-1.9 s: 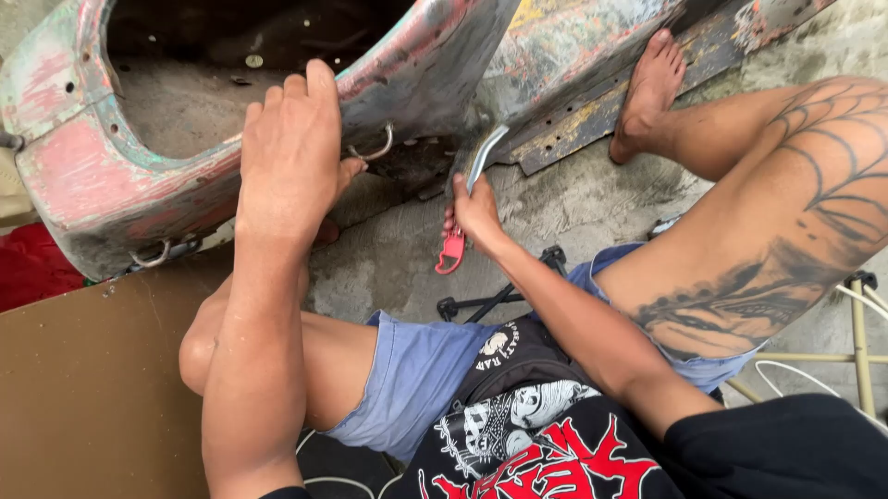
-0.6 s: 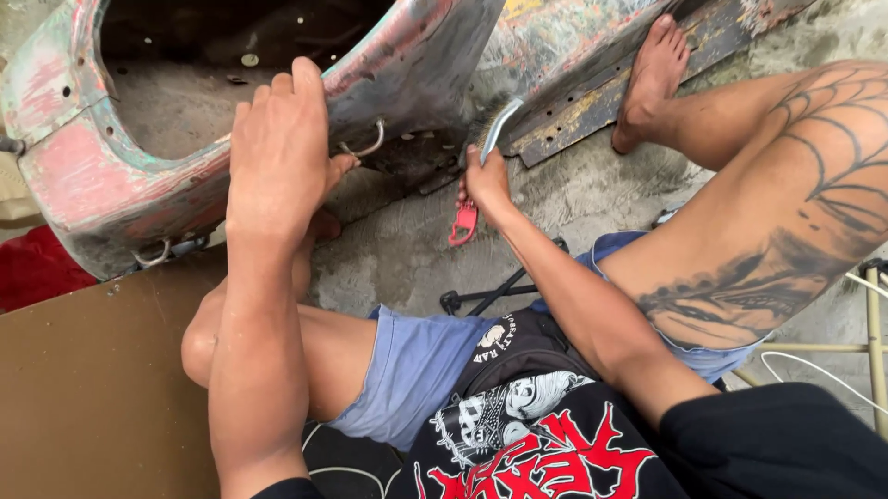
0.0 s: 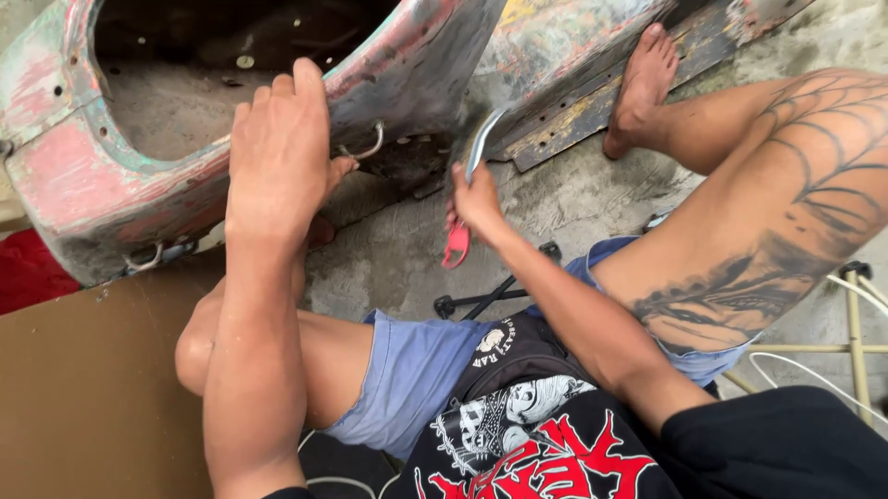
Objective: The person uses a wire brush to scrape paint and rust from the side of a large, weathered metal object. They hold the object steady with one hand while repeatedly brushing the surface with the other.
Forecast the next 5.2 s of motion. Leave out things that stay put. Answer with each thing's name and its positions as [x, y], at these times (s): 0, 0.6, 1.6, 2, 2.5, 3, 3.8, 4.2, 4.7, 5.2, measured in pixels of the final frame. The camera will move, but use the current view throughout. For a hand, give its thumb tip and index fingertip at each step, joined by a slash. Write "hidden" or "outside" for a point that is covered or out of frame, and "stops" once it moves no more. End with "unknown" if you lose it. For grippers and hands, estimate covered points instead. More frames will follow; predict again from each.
wire brush with red handle: [468, 186] [466, 194] [468, 186] [471, 191] [470, 171] [483, 159] [488, 151] [469, 175] [477, 160] [475, 171]
right hand: [456, 167]/[466, 159] [455, 173]/[461, 175] [458, 164]/[462, 173] [457, 172]/[460, 177] [465, 149]/[466, 158] [479, 135]/[479, 144] [481, 131]/[480, 137] [463, 154]/[462, 161] [471, 138]/[471, 145] [470, 148]/[471, 159]

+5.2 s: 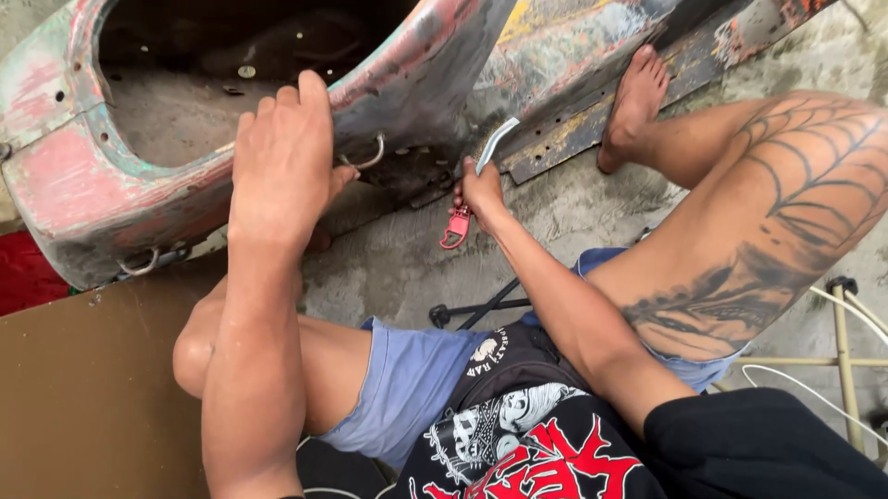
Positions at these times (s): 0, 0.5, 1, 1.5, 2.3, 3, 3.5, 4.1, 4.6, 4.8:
wire brush with red handle: [473, 180] [471, 181] [462, 187] [458, 198] [461, 198] [461, 192] [465, 187] [460, 191] [505, 198] [553, 143]
right hand: [469, 158]/[469, 168] [462, 159]/[463, 165] [458, 166]/[458, 174] [450, 177]/[452, 188] [451, 176]/[454, 185] [453, 169]/[456, 178] [458, 165]/[459, 172] [455, 168]/[454, 178] [497, 188]/[501, 182] [542, 145]/[543, 145]

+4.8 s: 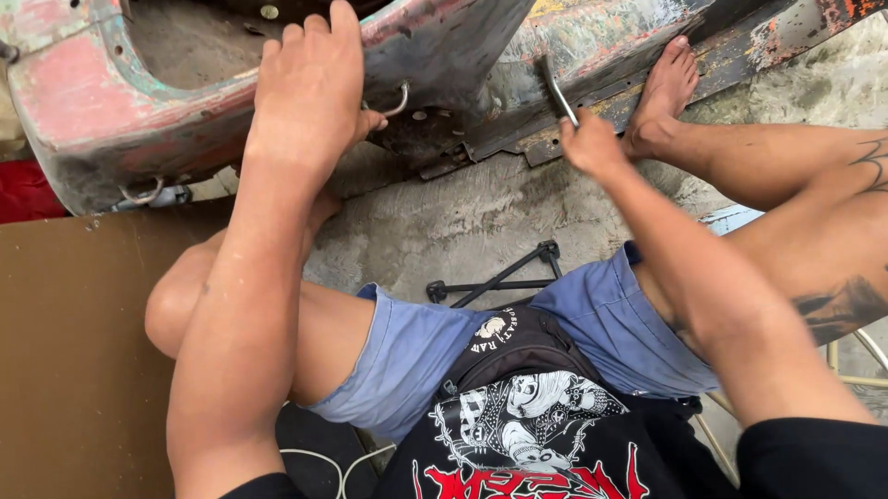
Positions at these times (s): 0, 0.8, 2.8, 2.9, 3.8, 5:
wire brush with red handle: [576, 125] [589, 93] [550, 91] [546, 93] [510, 145] [499, 168]
left hand: [378, 125]/[339, 27] [516, 163]/[518, 99] unknown
right hand: [565, 125]/[565, 126] [576, 107]/[567, 69] [530, 90]/[550, 81] [513, 102]/[538, 91] [500, 145]/[503, 151] [492, 174]/[484, 181]

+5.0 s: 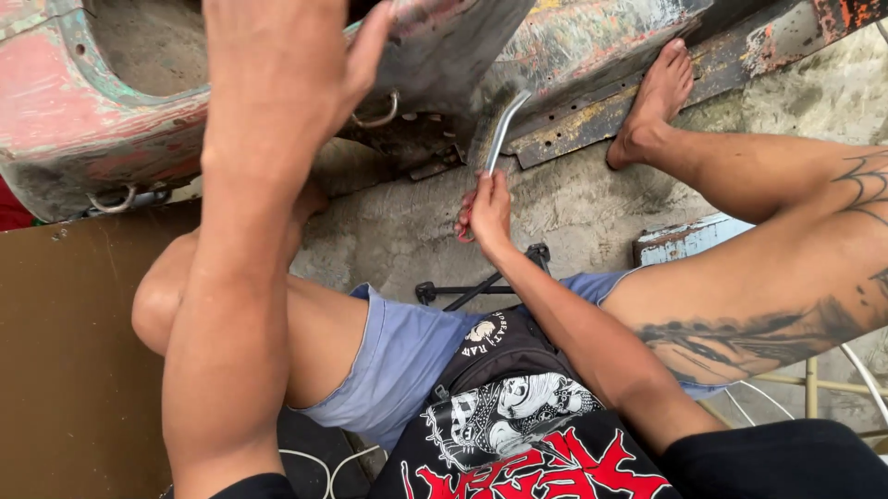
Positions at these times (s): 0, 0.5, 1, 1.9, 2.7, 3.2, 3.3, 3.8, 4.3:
wire brush with red handle: [490, 166] [484, 160] [480, 167] [476, 169] [475, 167] [484, 152] [476, 164] [495, 144] [489, 151]
right hand: [483, 173]/[474, 179] [474, 165]/[461, 176] [470, 173]/[459, 182] [471, 177]/[461, 189] [464, 176]/[455, 182] [472, 157]/[461, 166] [468, 165]/[457, 174] [484, 150]/[473, 158] [480, 160]/[470, 170]

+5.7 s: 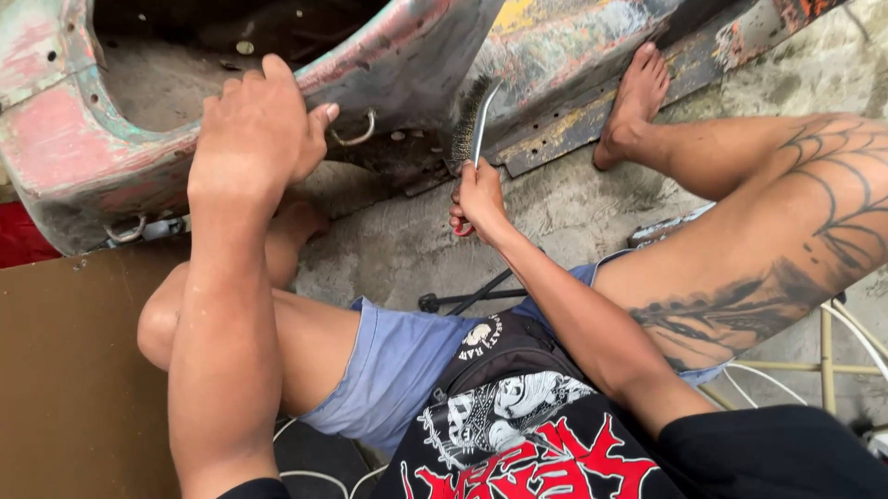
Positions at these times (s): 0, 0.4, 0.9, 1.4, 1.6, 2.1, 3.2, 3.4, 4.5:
wire brush with red handle: [475, 159] [475, 168] [472, 169] [495, 167] [486, 163] [481, 161] [493, 141] [494, 143] [455, 163]
right hand: [467, 165]/[461, 181] [468, 169]/[461, 180] [467, 167]/[461, 180] [491, 171]/[495, 160] [484, 172]/[491, 148] [473, 173]/[495, 136] [489, 152]/[488, 112] [490, 149]/[492, 108] [447, 165]/[483, 135]

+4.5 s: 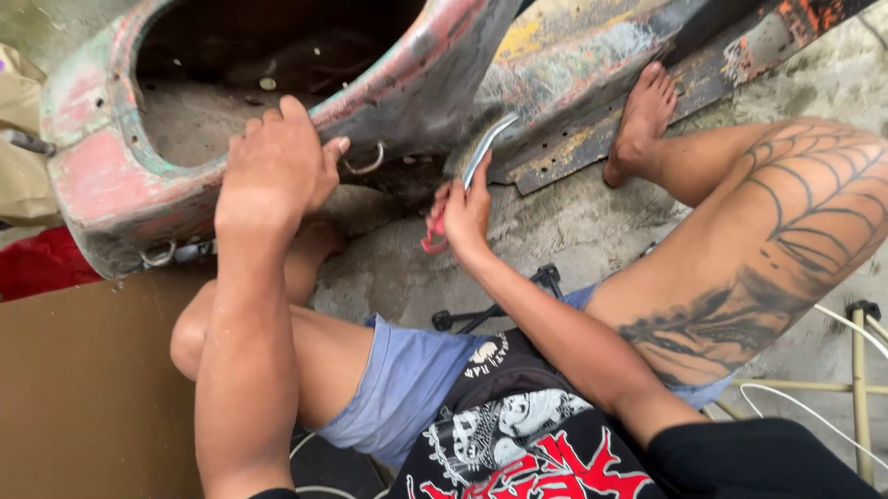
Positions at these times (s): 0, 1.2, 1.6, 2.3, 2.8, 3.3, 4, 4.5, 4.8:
wire brush with red handle: [465, 182] [451, 188] [451, 185] [453, 186] [498, 191] [490, 192] [456, 205] [459, 199] [450, 204]
left hand: [342, 139]/[299, 128] [344, 137]/[299, 124] [345, 135]/[301, 125] [343, 136]/[300, 127] [359, 136]/[302, 126] [390, 100]/[338, 104] [388, 104]/[340, 112] stops
right hand: [456, 184]/[491, 154] [443, 183]/[487, 158] [441, 182]/[486, 155] [440, 190]/[485, 160] [491, 195]/[515, 162] [486, 180]/[481, 184] [449, 199]/[443, 203] [454, 189]/[445, 195] [447, 191]/[435, 200]

